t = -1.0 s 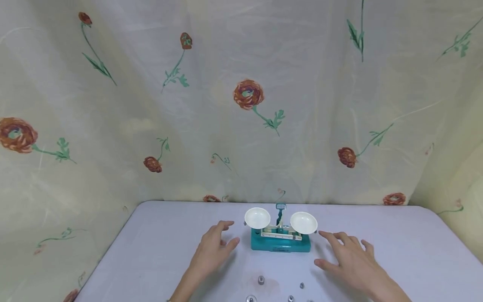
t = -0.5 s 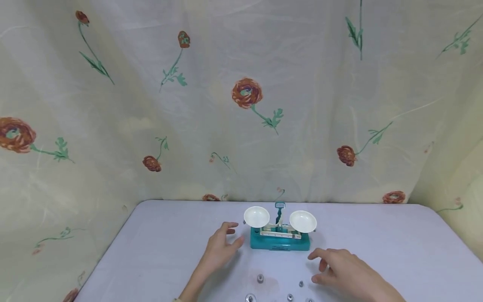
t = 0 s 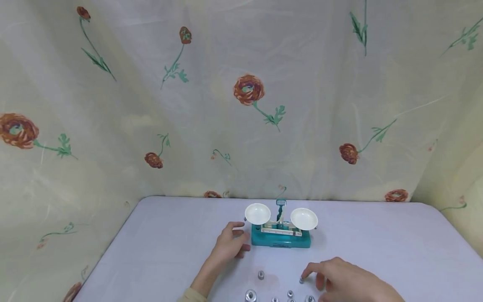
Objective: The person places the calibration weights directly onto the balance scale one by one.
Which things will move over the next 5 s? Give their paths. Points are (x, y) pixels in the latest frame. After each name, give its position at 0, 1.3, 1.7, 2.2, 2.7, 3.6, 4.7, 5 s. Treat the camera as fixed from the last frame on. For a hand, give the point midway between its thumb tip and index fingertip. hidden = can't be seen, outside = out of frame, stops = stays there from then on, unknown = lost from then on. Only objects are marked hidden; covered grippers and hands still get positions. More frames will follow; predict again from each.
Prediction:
small silver calibration weight: hidden hidden hidden hidden (320, 297) (313, 273) (307, 244) (307, 231)
right hand: (311, 283) (309, 292) (307, 294) (310, 288) (318, 292) (311, 271) (304, 242) (305, 228)

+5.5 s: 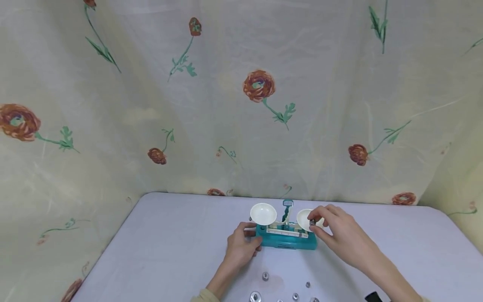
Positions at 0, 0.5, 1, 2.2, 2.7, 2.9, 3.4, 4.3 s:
small silver calibration weight: (312, 222) (311, 221) (312, 219) (304, 216) stops
right hand: (310, 219) (308, 221) (309, 217) (302, 214) (302, 213) (302, 213) (303, 213) (306, 214)

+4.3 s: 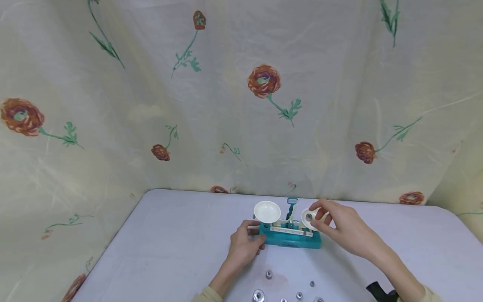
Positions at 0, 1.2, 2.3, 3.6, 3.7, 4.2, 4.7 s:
right hand: (311, 213) (305, 245) (300, 257) (310, 273) (310, 275) stops

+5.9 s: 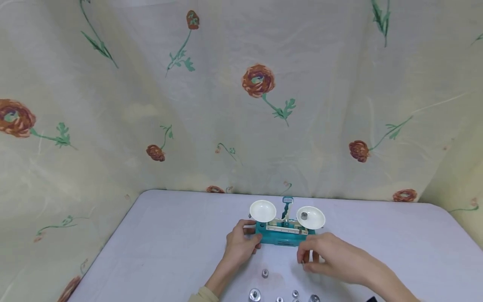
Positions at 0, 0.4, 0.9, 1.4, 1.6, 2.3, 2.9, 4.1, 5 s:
tiny silver calibration weight: (303, 264) (302, 256) (302, 243) (305, 232) (306, 226) (309, 215) stops
right hand: (302, 259) (301, 252) (303, 241) (306, 228) (307, 223) (309, 211) stops

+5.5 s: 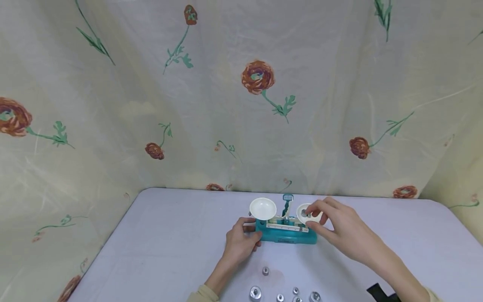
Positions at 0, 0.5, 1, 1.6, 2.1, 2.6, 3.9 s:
right hand: (307, 215) (305, 229) (303, 240) (303, 250) (305, 262) (309, 276) (313, 289)

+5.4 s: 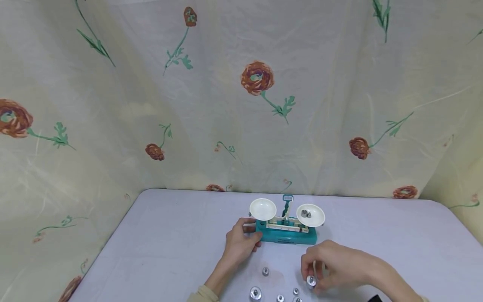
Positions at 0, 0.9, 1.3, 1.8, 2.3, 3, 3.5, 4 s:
large silver calibration weight: (311, 282) (309, 265) (309, 256) (311, 245) (311, 237) (314, 216) (313, 209) (315, 207)
right hand: (309, 275) (308, 260) (307, 253) (308, 245) (310, 234) (313, 214) (313, 207) (314, 205)

